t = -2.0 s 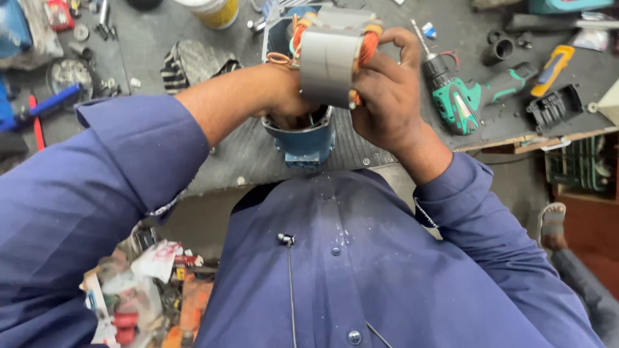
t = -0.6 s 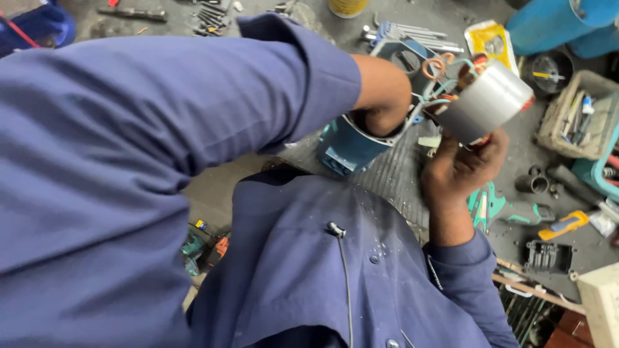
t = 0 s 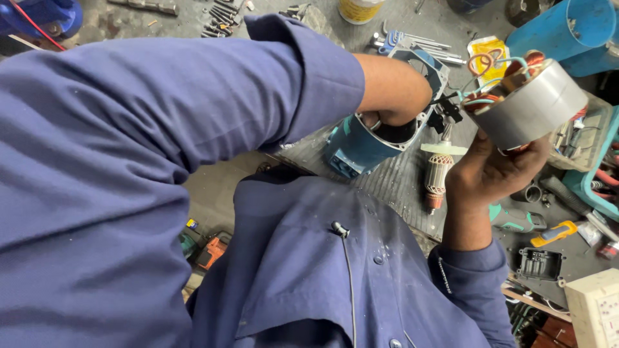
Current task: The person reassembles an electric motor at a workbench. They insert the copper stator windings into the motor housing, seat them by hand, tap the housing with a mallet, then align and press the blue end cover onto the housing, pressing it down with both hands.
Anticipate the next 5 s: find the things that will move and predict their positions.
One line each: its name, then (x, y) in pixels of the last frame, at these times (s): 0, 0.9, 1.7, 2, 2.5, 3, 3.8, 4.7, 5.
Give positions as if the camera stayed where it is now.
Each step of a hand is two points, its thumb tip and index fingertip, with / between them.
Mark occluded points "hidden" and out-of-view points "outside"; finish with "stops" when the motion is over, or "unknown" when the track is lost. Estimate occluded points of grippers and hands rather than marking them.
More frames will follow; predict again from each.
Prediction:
steel stator with copper windings: (527, 102) (473, 125) outside outside (607, 196) (478, 134) (494, 139) (430, 179) (397, 199)
blue motor housing: (385, 116) (365, 121) (364, 135) (364, 135) (364, 135) (364, 135) (361, 133) (334, 166) (320, 172)
left hand: (390, 130)/(380, 129) (369, 128)/(365, 128) (403, 119)/(416, 120) (411, 102)/(418, 102) (408, 102)/(420, 108) (368, 113)/(375, 116) (362, 135)/(365, 131) (334, 165)/(340, 163) (323, 151)/(326, 154)
right hand: (487, 126)/(527, 120) (453, 142)/(469, 126) outside (596, 186)/outside (547, 190)/outside (450, 150)/(457, 141) (459, 168)/(482, 163) (403, 200)/(423, 197) (376, 218)/(396, 222)

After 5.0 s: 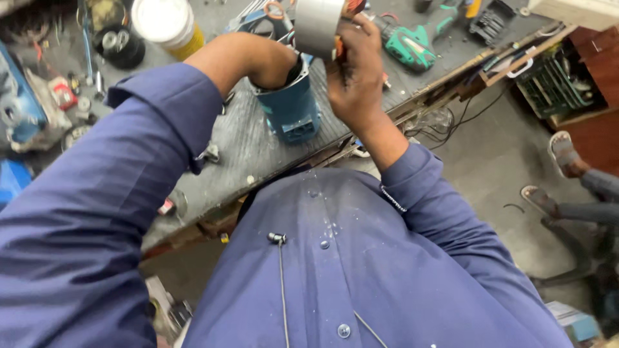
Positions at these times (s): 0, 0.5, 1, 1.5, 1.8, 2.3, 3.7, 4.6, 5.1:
steel stator with copper windings: (321, 23) (326, 42) (339, 38) (331, 19) (331, 10) (347, 17) outside outside outside
blue motor housing: (282, 85) (291, 95) (297, 92) (303, 87) (304, 81) (302, 66) (302, 54) (332, 21) (332, 21)
left hand: (276, 86)/(282, 88) (281, 82)/(282, 78) (289, 80)/(291, 79) (302, 87)/(298, 82) (305, 83)/(302, 84) (311, 84)/(311, 86) (321, 81)/(319, 78) unknown
right hand: (330, 53)/(336, 32) (335, 77)/(346, 57) (339, 78)/(348, 60) (337, 54)/(342, 35) (340, 41)/(343, 24) (355, 53)/(357, 25) (344, 21)/outside (362, 1)/outside outside

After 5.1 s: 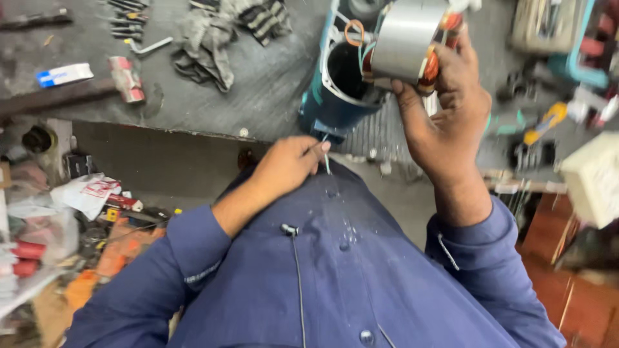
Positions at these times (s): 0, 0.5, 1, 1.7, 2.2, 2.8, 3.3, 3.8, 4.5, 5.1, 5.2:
steel stator with copper windings: (408, 43) (378, 28) (374, 25) (393, 13) (418, 40) (436, 29) outside outside outside outside outside
left hand: (328, 146)/(319, 159) (343, 156)/(332, 167) (337, 129)/(337, 144) (339, 129)/(332, 135) (348, 118)/(346, 125) (364, 114)/(353, 114) (363, 105)/(355, 107) (361, 105)/(352, 107) (355, 110)/(346, 108) (346, 91)/(340, 87) (347, 83)/(342, 77)
right hand: (400, 73)/(422, 45) (382, 54)/(389, 13) (382, 54)/(387, 14) (406, 47)/(408, 5) (411, 57)/(407, 35) (453, 45)/(457, 32) (430, 21)/outside (448, 19)/outside outside outside outside

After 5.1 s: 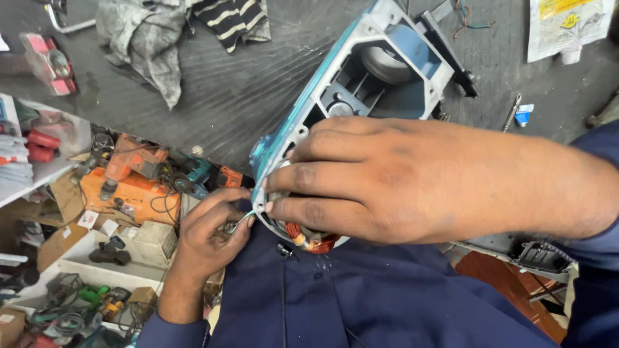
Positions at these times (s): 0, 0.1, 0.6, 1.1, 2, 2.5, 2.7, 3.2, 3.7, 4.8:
steel stator with copper windings: (305, 205) (307, 197) (305, 183) (312, 191) (321, 195) (337, 187) (347, 167) (357, 152) (371, 159) (382, 153)
left hand: (250, 221)/(241, 219) (249, 217)/(241, 213) (264, 209)/(255, 197) (271, 209)/(262, 203) (278, 206)/(268, 199) (280, 206)/(273, 192) (270, 208)/(274, 182) (271, 211)/(271, 185) (280, 193)/(283, 178) (288, 188)/(283, 181)
right hand: (349, 228)/(273, 203) (353, 216)/(273, 204) (352, 213)/(270, 193) (366, 203)/(266, 191) (356, 235)/(291, 150) (343, 218)/(337, 130) (328, 194)/(354, 121) (334, 184)/(369, 111) (341, 186)/(387, 107) (408, 185)/(340, 149)

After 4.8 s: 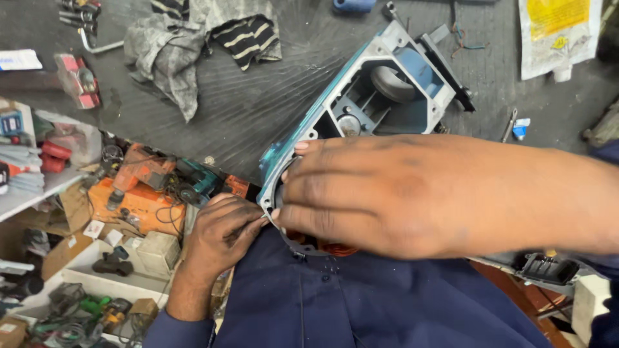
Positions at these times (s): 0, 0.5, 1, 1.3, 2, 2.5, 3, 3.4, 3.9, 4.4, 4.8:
steel stator with copper windings: (319, 211) (310, 212) (334, 231) (320, 241) (304, 262) (327, 232) (329, 240) (325, 237) (323, 222) (334, 232) (322, 245)
blue motor housing: (356, 128) (356, 128) (356, 128) (356, 128) (356, 166) (372, 147) (373, 156) (371, 145) (369, 147) (374, 145) (361, 168)
left hand: (265, 221)/(260, 214) (269, 233)/(261, 216) (284, 219)/(282, 222) (272, 231)/(268, 226) (285, 286)/(331, 186) (300, 258)/(352, 192) (304, 271)/(346, 193) (296, 307)/(349, 195) (285, 234)/(307, 162) (315, 323)/(382, 238) (329, 306)/(373, 232)
right hand: (353, 238)/(280, 206) (363, 251)/(282, 228) (304, 251)/(370, 192) (321, 264)/(315, 182) (336, 277)/(307, 221) (337, 264)/(378, 227) (324, 294)/(375, 208) (320, 300)/(377, 206) (376, 258)/(417, 163) (359, 292)/(378, 166) (305, 272)/(378, 184)

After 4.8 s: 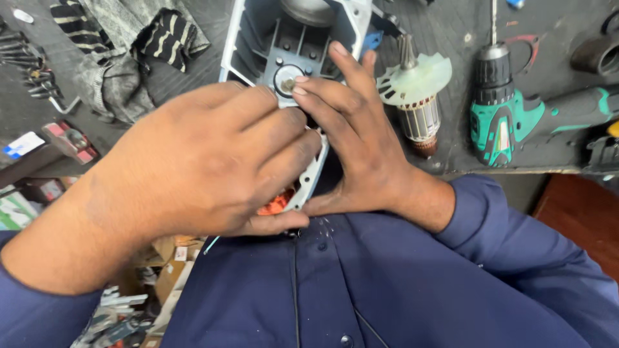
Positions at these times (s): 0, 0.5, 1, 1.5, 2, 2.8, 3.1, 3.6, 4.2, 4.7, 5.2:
steel stator with copper windings: (269, 169) (269, 183) (272, 188) (270, 196) (271, 194) (258, 205) (252, 187) (203, 169) (266, 208) (265, 208) (257, 220)
blue motor housing: (288, 87) (290, 98) (289, 98) (290, 101) (292, 101) (300, 89) (330, 97) (304, 97) (297, 104) (290, 123) (278, 135)
left hand: (293, 220)/(300, 137) (304, 216)/(309, 146) (309, 216)/(311, 145) (304, 229)/(309, 161) (303, 230)/(304, 155) (283, 262)/(304, 160) (261, 209)/(304, 147) (204, 288)/(215, 90) (290, 260)/(273, 249) (271, 275)/(240, 209) (264, 259)/(243, 216)
right hand: (285, 205)/(299, 93) (283, 215)/(297, 110) (287, 219)/(298, 110) (288, 217)/(297, 114) (290, 219)/(299, 115) (299, 203)/(322, 129) (344, 165)/(341, 151) (331, 236)/(333, 163) (300, 241)/(300, 239) (298, 256)/(308, 212) (236, 269)/(286, 212)

